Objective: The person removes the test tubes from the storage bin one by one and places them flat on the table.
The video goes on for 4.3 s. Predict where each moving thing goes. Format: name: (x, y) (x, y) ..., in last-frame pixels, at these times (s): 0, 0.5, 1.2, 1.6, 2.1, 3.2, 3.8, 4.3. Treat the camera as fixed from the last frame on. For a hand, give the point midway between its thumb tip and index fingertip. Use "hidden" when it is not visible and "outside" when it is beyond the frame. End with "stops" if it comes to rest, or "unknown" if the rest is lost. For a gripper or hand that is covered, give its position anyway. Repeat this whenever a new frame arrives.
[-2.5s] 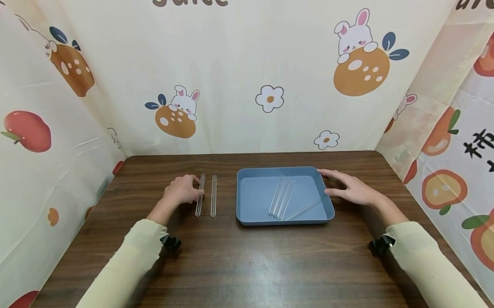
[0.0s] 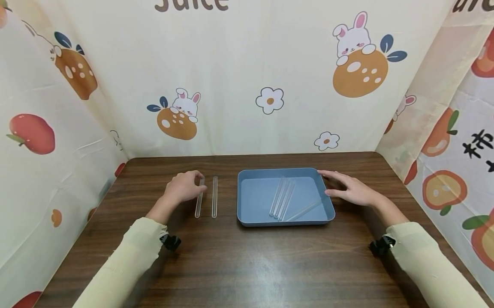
left hand: (203, 183) (209, 181) (221, 180) (229, 179) (241, 180) (254, 178) (266, 178) (274, 179)

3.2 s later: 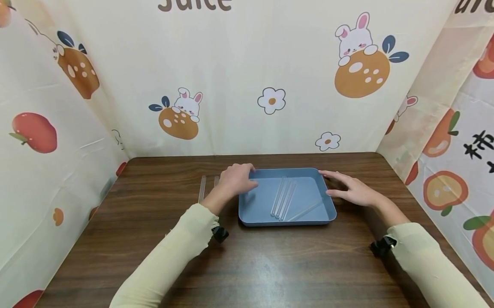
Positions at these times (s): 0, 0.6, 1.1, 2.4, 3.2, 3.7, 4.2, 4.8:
left hand: (256, 178) (267, 178) (275, 179) (282, 183) (281, 189) (281, 190) (280, 188) (280, 186)

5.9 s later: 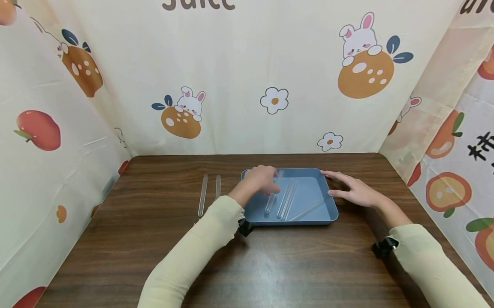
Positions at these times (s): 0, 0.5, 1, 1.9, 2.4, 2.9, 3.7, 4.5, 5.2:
clear glass test tube: (273, 192) (269, 190) (260, 186) (243, 183) (232, 183) (218, 182) (198, 186) (190, 193) (189, 194)
left hand: (279, 184) (274, 181) (264, 178) (246, 175) (234, 175) (219, 174) (199, 178) (191, 186) (190, 188)

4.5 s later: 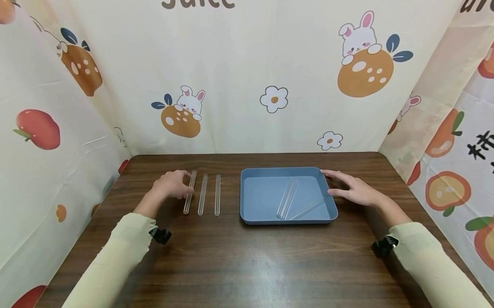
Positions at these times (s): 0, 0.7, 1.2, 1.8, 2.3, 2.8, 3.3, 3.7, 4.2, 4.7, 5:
left hand: (191, 185) (189, 187) (190, 188) (188, 188) (188, 187) (188, 182) (193, 180) (199, 178) (209, 177) (217, 176) (221, 175)

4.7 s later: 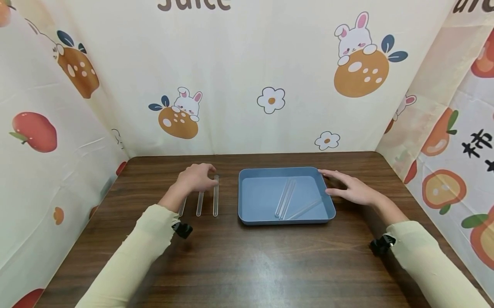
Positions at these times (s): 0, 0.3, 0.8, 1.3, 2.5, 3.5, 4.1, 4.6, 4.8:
left hand: (215, 177) (219, 176) (230, 175) (239, 177) (267, 179) (281, 184) (286, 187) (287, 190) (288, 192)

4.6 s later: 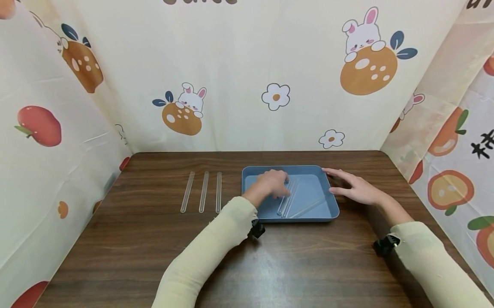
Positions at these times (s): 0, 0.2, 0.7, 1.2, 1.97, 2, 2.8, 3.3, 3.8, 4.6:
clear glass test tube: (286, 196) (285, 196) (285, 196) (284, 196) (281, 192) (280, 192) (269, 188) (255, 186) (243, 182) (225, 179)
left hand: (290, 188) (292, 190) (292, 190) (291, 190) (286, 186) (286, 186) (274, 182) (259, 180) (246, 175) (226, 172)

